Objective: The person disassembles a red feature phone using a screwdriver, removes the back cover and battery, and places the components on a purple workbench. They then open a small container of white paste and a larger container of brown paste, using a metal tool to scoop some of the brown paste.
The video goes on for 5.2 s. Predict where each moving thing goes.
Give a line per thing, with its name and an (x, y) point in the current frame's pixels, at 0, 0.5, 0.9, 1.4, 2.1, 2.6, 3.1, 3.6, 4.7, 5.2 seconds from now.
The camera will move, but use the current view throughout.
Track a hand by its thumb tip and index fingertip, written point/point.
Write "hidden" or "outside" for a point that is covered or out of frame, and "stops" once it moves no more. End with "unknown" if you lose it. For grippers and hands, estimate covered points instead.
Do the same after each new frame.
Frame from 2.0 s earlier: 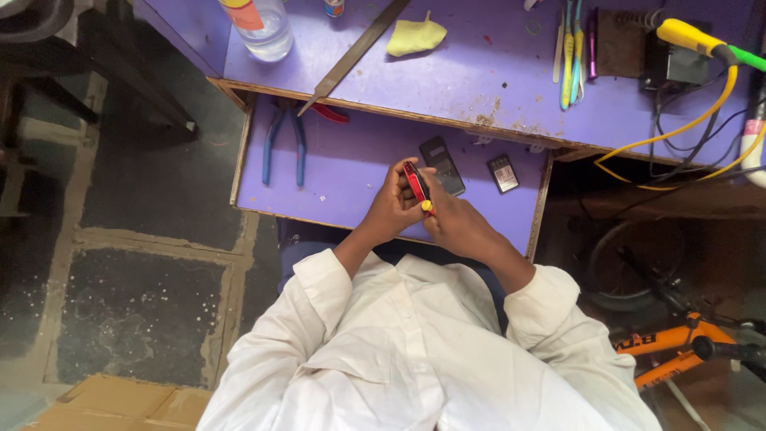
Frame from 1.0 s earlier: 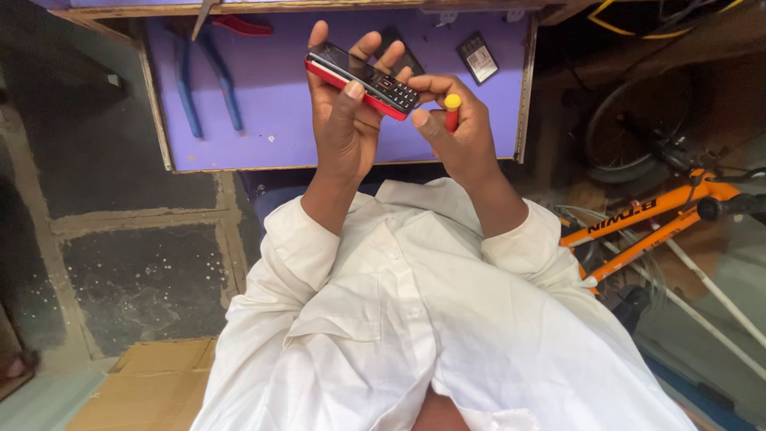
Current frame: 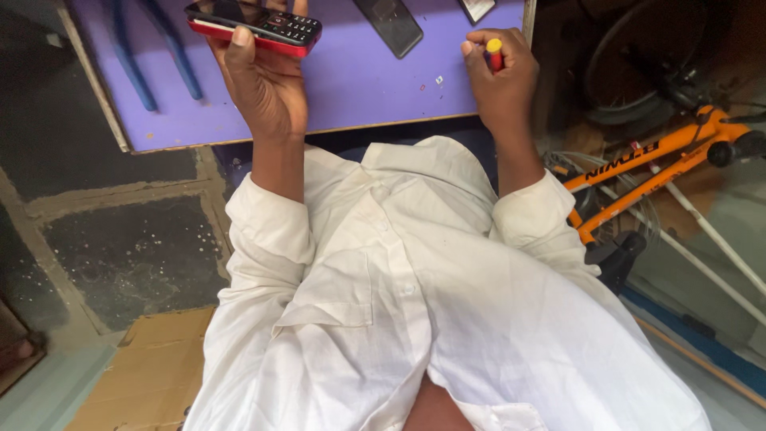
red and yellow screwdriver: (496, 60) (447, 51) (426, 47) (414, 37) (359, 18) (439, 32) (480, 150) (472, 131) (480, 126) (452, 135)
red phone housing: (254, 40) (283, 53) (282, 58) (281, 64) (289, 63) (304, 64) (316, 85) (336, 90) (335, 55) (328, 48)
black phone front panel with keypad: (254, 19) (284, 37) (286, 42) (284, 48) (289, 44) (305, 44) (322, 61) (339, 59) (342, 32) (335, 25)
black phone back cover: (390, 20) (390, 20) (392, 19) (397, 11) (393, 9) (390, 7) outside stops
left hand: (245, 37)/outside (275, 45)/(238, 1) (276, 50)/(241, 9) (278, 57)/(236, 12) (288, 52)/(234, 6) (315, 54)/(246, 11) (338, 84)/(243, 24) (367, 84)/(261, 23) (308, 33)/outside (320, 43)/outside
right hand: (468, 45)/(474, 40) (400, 73)/(440, 25) (393, 51)/(423, 18) (398, 26)/(408, 7) (367, 17)/(361, 3) (416, 10)/(420, 8) (448, 139)/(454, 116) (436, 106)/(441, 95) (450, 118)/(450, 95) (424, 91)/(431, 85)

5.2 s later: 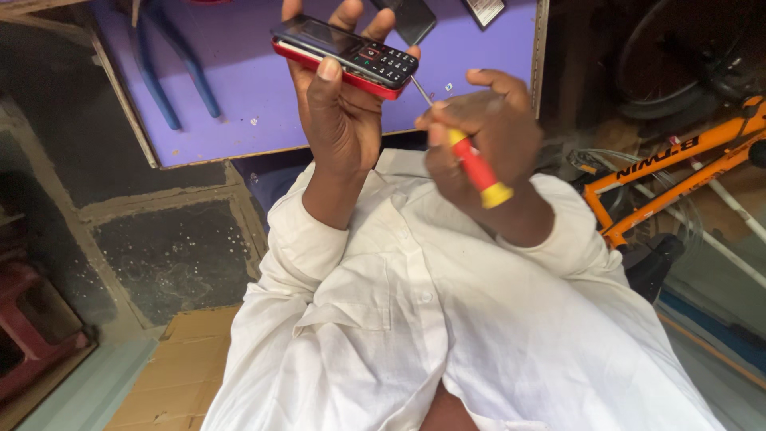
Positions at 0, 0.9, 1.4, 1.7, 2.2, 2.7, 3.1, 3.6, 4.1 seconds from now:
red and yellow screwdriver: (467, 156) (517, 103) (469, 171) (447, 190) (511, 87) (557, 159) (477, 100) (492, 93) (503, 108)
red phone housing: (341, 72) (351, 83) (357, 74) (358, 78) (368, 87) (366, 66) (372, 67) (381, 89) (380, 98)
black phone front panel with keypad: (347, 49) (360, 60) (363, 55) (366, 59) (379, 63) (387, 45) (387, 47) (394, 66) (398, 68)
left hand: (333, 69)/(297, 3) (336, 70)/(324, 2) (341, 60)/(325, 2) (340, 67)/(331, 7) (360, 71)/(340, 5) (348, 54)/outside (372, 69)/outside (381, 101)/outside (383, 113)/outside
right hand: (437, 112)/(444, 106) (492, 88)/(477, 93) (435, 140)/(449, 121) (418, 158)/(434, 136) (469, 83)/(469, 91) (544, 156)/(538, 101) (406, 114)/(454, 58) (420, 122)/(466, 64) (433, 125)/(486, 77)

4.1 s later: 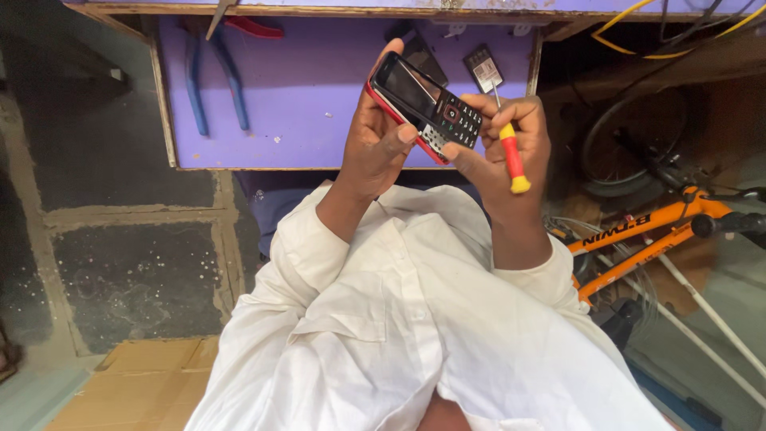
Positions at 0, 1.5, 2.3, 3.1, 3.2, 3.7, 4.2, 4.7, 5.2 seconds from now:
red and yellow screwdriver: (509, 144) (548, 110) (521, 43) (487, 125) (498, 113) (514, 117) (579, 136) (540, 141) (535, 144)
red phone housing: (408, 125) (406, 100) (387, 91) (401, 102) (400, 103) (390, 106) (341, 101) stops
black phone front panel with keypad: (427, 102) (515, 36) hidden hidden hidden hidden hidden hidden hidden
blue phone circuit board with screen: hidden (405, 100) (389, 90) (429, 73) (439, 75) (449, 84) (534, 97) (496, 106) (486, 108)
left hand: (412, 133)/(397, 48) (380, 111)/(406, 67) (358, 104)/(391, 68) (374, 103)/(391, 94) (371, 102)/(388, 92) (355, 100)/(376, 91) (313, 93)/(328, 93) (336, 95)/(313, 78) (417, 115)/(400, 102)
right hand: (450, 150)/(496, 119) (535, 68)/(527, 69) (499, 23)/(494, 27) (454, 101)/(458, 86) (474, 90)/(467, 78) (488, 91)/(472, 81) (563, 104)/(552, 87) (525, 118)/(513, 103) (517, 122)/(503, 106)

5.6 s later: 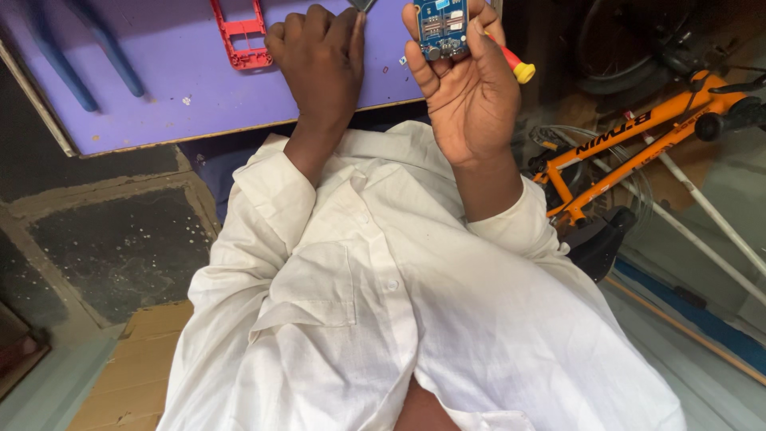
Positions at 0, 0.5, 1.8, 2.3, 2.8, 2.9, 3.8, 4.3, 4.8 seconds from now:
red and yellow screwdriver: (507, 56) (504, 56) (478, 129) (475, 139) (468, 145) (468, 145) (462, 159) (458, 155) (451, 151)
blue phone circuit board with screen: (440, 16) (435, 15) (379, 65) (378, 75) (374, 81) (373, 81) (372, 88) (368, 81) (365, 72)
left hand: (361, 18)/(352, 15) (363, 5)/outside (308, 50)/(392, 29) (305, 59)/(392, 31) (300, 70)/(392, 41) (299, 70)/(391, 40) (305, 92)/(400, 25) (300, 81)/(393, 15) (295, 76)/(389, 9)
right hand: (483, 28)/(463, 6) (478, 26)/(458, 11) (456, 119)/(431, 94) (451, 133)/(433, 106) (442, 138)/(426, 116) (440, 139)/(423, 114) (429, 153)/(424, 131) (422, 148)/(421, 126) (410, 142)/(410, 119)

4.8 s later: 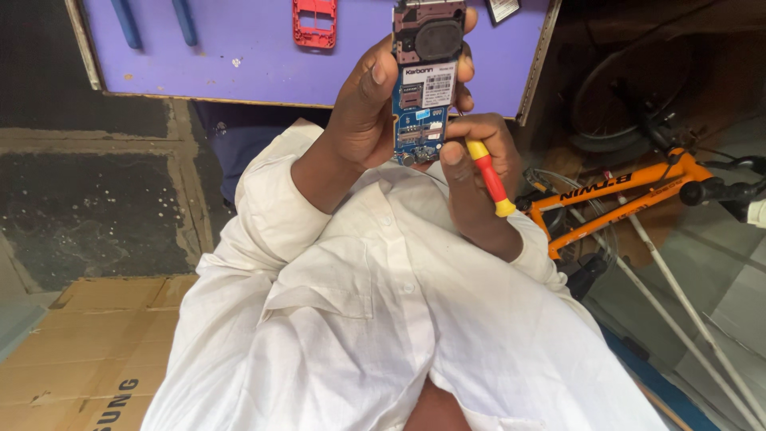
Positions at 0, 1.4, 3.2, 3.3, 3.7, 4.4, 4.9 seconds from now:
red and yellow screwdriver: (486, 169) (503, 145) outside outside (472, 51) (474, 141) (398, 112)
black phone front panel with keypad: hidden hidden hidden hidden hidden (436, 53) (368, 29)
blue phone circuit board with screen: (426, 80) (413, 28) outside outside outside outside outside
left hand: (370, 67)/(458, 30) (344, 17)/outside outside outside outside (327, 13)/outside (317, 17)/outside
right hand: (453, 153)/(450, 133) (460, 129)/(490, 95) outside outside outside (471, 79)/(467, 64) (395, 86)/(380, 71)

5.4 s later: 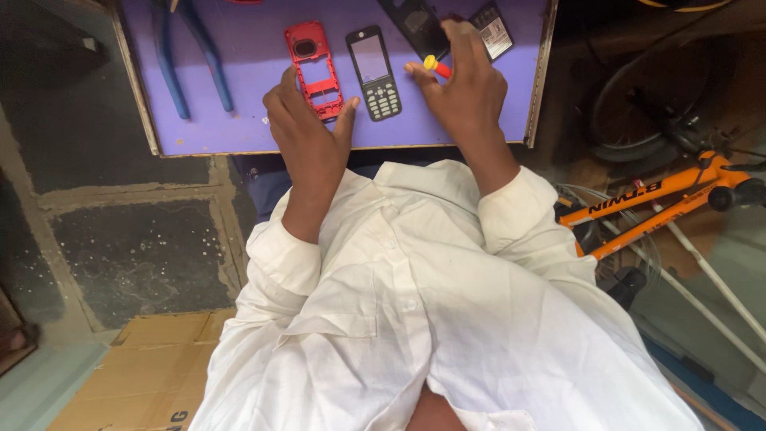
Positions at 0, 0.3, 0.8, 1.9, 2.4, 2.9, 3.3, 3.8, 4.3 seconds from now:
red and yellow screwdriver: (444, 71) (448, 72) (413, 106) (387, 77) (477, 69) (474, 79) (383, 71) (477, 61) (453, 46)
black phone back cover: (416, 23) (417, 27) (370, 61) (320, 51) (317, 46) (324, 46) (335, 53) (338, 32) (352, 12)
black phone battery with white label: (492, 32) (492, 32) (492, 32) (492, 32) (490, 22) (430, 36) (331, 44) (328, 23) (328, 23)
left hand: (360, 105)/(296, 69) (381, 120)/(362, 102) (372, 110)/(349, 91) (348, 100)/(313, 72) (341, 83)/(282, 23) (312, 69)/(290, 7) (317, 63)/(293, 1) (318, 55)/outside (311, 36)/outside
right hand: (409, 68)/(446, 27) (422, 60)/(451, 26) (386, 94)/(411, 59) (360, 70)/(378, 25) (436, 61)/(480, 15) (432, 60)/(459, 28) (343, 66)/(358, 31) (456, 57)/(450, 46) (447, 52)/(460, 45)

